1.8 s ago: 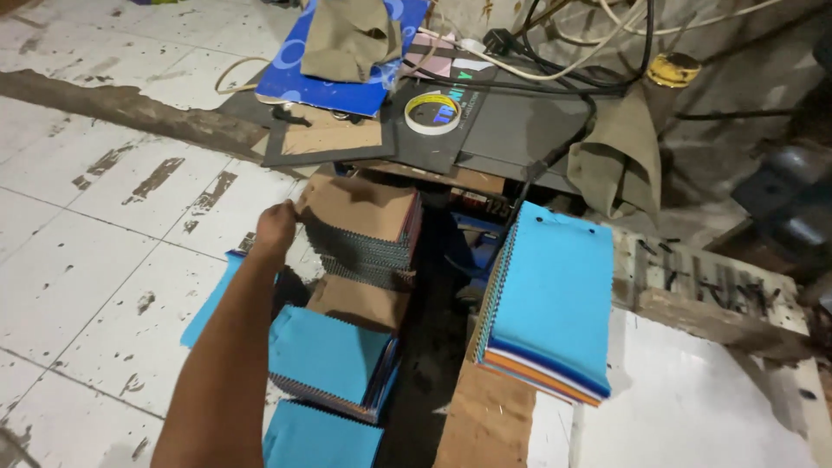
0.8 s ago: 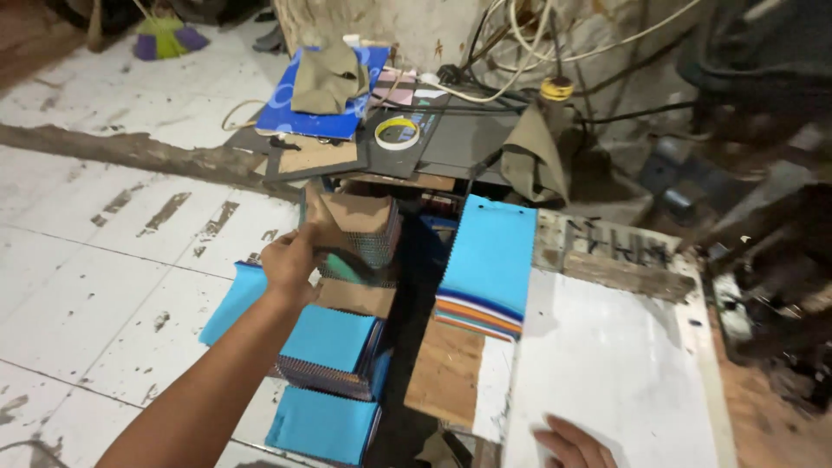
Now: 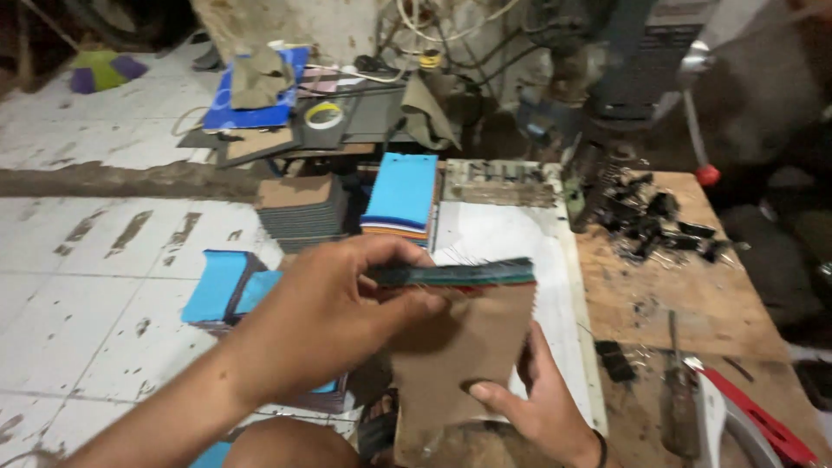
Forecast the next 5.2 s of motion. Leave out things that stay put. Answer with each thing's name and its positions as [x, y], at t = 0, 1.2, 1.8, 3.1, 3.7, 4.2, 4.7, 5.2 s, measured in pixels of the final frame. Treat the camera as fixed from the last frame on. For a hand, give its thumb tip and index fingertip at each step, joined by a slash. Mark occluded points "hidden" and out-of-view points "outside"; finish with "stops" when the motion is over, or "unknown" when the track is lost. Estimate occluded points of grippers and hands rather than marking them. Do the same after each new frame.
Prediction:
tan-topped fabric swatch bundle: [458, 341] [513, 334] [516, 330] [515, 324] [513, 321] [515, 333] stops
left hand: [441, 299]/[436, 289] [503, 416]/[488, 362] [486, 389]/[493, 382] [495, 392]/[496, 384] [487, 389]/[487, 387] [484, 410]/[490, 378] [483, 411]/[487, 394] [492, 435]/[496, 400]
right hand: [479, 383]/[498, 320] [550, 385]/[562, 367] [553, 411]/[550, 396] [563, 398]/[546, 388] [556, 394]/[550, 387] [565, 423]/[563, 396] [564, 421]/[560, 404] [659, 375]/[674, 360]

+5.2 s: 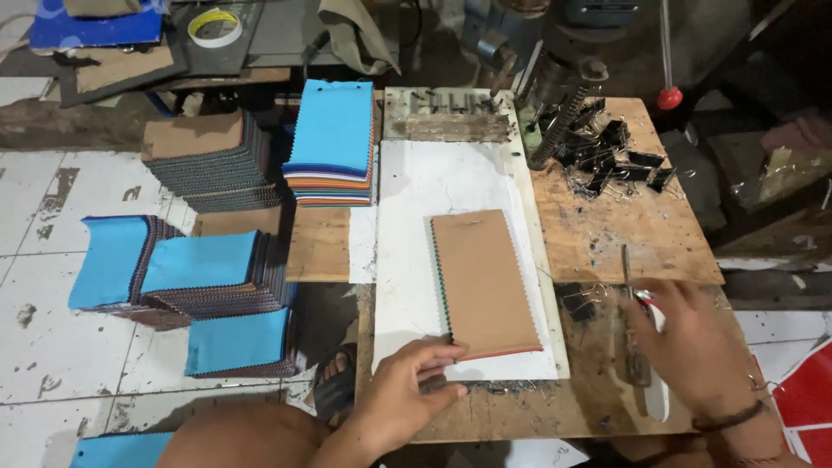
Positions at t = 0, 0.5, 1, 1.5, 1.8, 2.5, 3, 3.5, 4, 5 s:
tan-topped fabric swatch bundle: [484, 282] [485, 285] [486, 285] [488, 300] [484, 301] [480, 300] [477, 299] [468, 290] [483, 292] [481, 297]
grey and white plier-style staple remover: [655, 364] [662, 355] [665, 319] [466, 243] [453, 237] [447, 234] [445, 230] [449, 235] [453, 231] [446, 226]
left hand: [463, 390]/[464, 352] [435, 326]/[437, 292] [433, 224]/[436, 210] [433, 226]/[442, 227] [435, 229]/[441, 230] [435, 229]/[439, 232] [437, 227]/[437, 232] [430, 224]/[441, 232] [435, 221]/[442, 231] [430, 222]/[433, 220]
right hand: [624, 307]/[637, 290] [678, 348]/[672, 322] [668, 317]/[690, 290] [470, 244]/[466, 222] [461, 244]/[457, 228] [461, 249]/[461, 226] [460, 243]/[469, 238] [459, 261]/[459, 229] [453, 250]/[452, 231] [450, 241]/[457, 227]

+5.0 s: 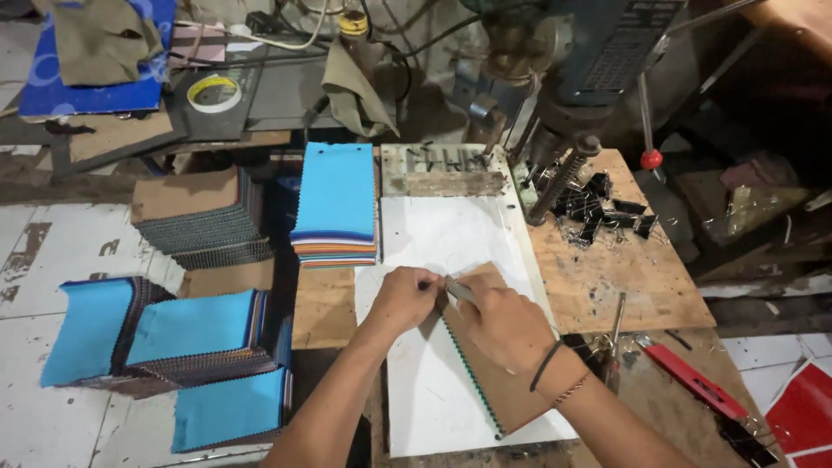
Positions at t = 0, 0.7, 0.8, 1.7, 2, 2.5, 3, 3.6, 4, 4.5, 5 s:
grey and white plier-style staple remover: [460, 292] [466, 297] [468, 292] [462, 300] [455, 296] [464, 291] [470, 292] [469, 298] [467, 299] [488, 295] [499, 304]
left hand: [439, 282]/[440, 278] [437, 281]/[446, 296] [437, 279]/[447, 289] [437, 285]/[439, 280] [437, 285]/[437, 280] [438, 289]/[441, 286] [440, 290]/[442, 286] [438, 288]/[441, 283] [435, 287]/[439, 282] [436, 255]/[467, 269] [486, 299]/[480, 317]
right hand: [463, 304]/[466, 287] [469, 313]/[467, 281] [471, 311]/[468, 278] [464, 313]/[472, 289] [464, 315]/[471, 293] [474, 299]/[472, 283] [479, 301]/[478, 286] [466, 301]/[472, 281] [468, 307]/[476, 285] [498, 290]/[497, 274] [500, 296]/[491, 280]

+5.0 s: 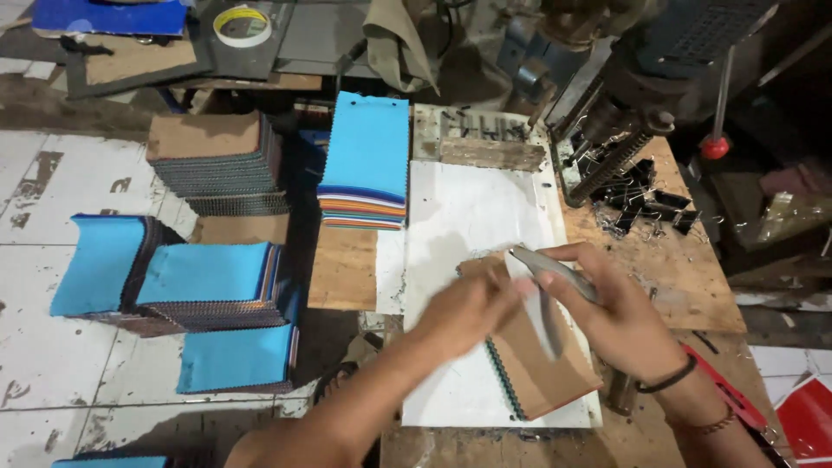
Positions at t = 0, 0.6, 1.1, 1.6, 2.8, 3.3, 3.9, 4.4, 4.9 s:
tan-topped fabric swatch bundle: [526, 338] [528, 339] [527, 337] [527, 341] [529, 329] [533, 323] [532, 322] [527, 309] [526, 316]
grey and white plier-style staple remover: [546, 286] [503, 275] [501, 273] [498, 270] [642, 260] [690, 331] [719, 353] stops
left hand: [531, 279]/[515, 297] [466, 280]/[469, 256] [471, 280]/[472, 253] [473, 280]/[475, 252] [469, 274]/[466, 250] [480, 274]/[463, 239] [500, 411]/[512, 380] [498, 401]/[508, 364] [213, 273]/[194, 267]
right hand: [545, 277]/[534, 260] [510, 292]/[510, 269] [510, 291]/[507, 269] [505, 283]/[506, 262] [654, 249]/[652, 248] [674, 335]/[690, 305] [578, 411]/[575, 388] [575, 409]/[562, 380] [587, 331]/[582, 311]

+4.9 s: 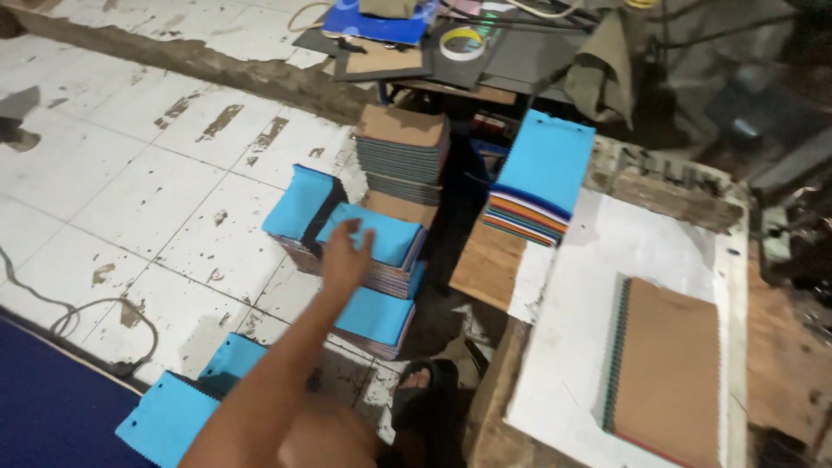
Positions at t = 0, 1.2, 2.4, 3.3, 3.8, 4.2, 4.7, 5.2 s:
blue-topped fabric swatch bundle: [373, 235] [373, 224] [765, 450] [747, 389] [753, 382] outside outside outside
left hand: [374, 236]/[361, 227] [351, 202]/[341, 191] outside/[821, 379] [719, 442]/[697, 395] [695, 430]/[671, 397] [716, 434]/[678, 347] [717, 452]/[708, 403] outside/[687, 437]
right hand: [724, 438]/[723, 413] [776, 418]/[773, 390] outside/[824, 433] outside outside outside outside outside

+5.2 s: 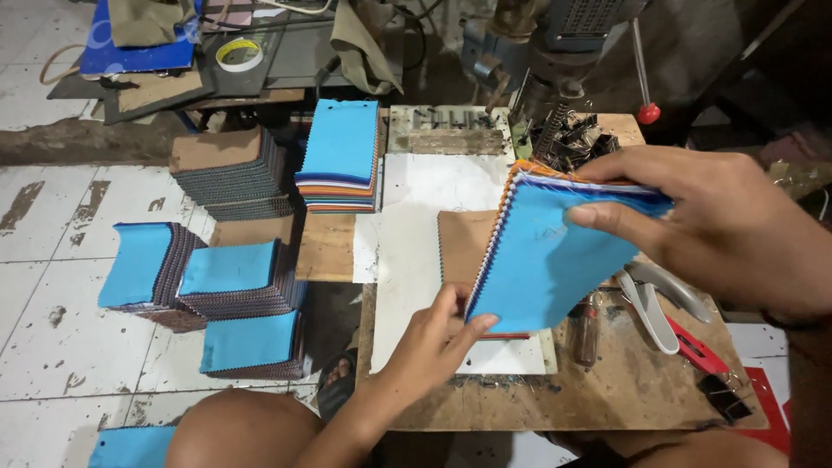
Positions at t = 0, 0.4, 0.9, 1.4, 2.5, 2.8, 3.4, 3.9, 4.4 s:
blue-topped fabric swatch bundle: [553, 254] [496, 256] [486, 268] [483, 266] [481, 268] [481, 268] [480, 266] [481, 264] [483, 259]
left hand: [489, 318]/[480, 305] [473, 314]/[463, 327] [470, 308]/[471, 319] [465, 308]/[449, 331] [455, 313]/[446, 330] [454, 313]/[445, 332] [457, 313]/[440, 315] [460, 335]/[456, 321] [454, 325]/[463, 318]
right hand: [579, 219]/[575, 177] [488, 186]/[490, 191] [464, 206]/[469, 214] [465, 207]/[467, 213] [463, 207]/[466, 210] [463, 210]/[466, 214] [518, 260]/[512, 252] [532, 344]/[536, 333] [532, 332]/[532, 315]

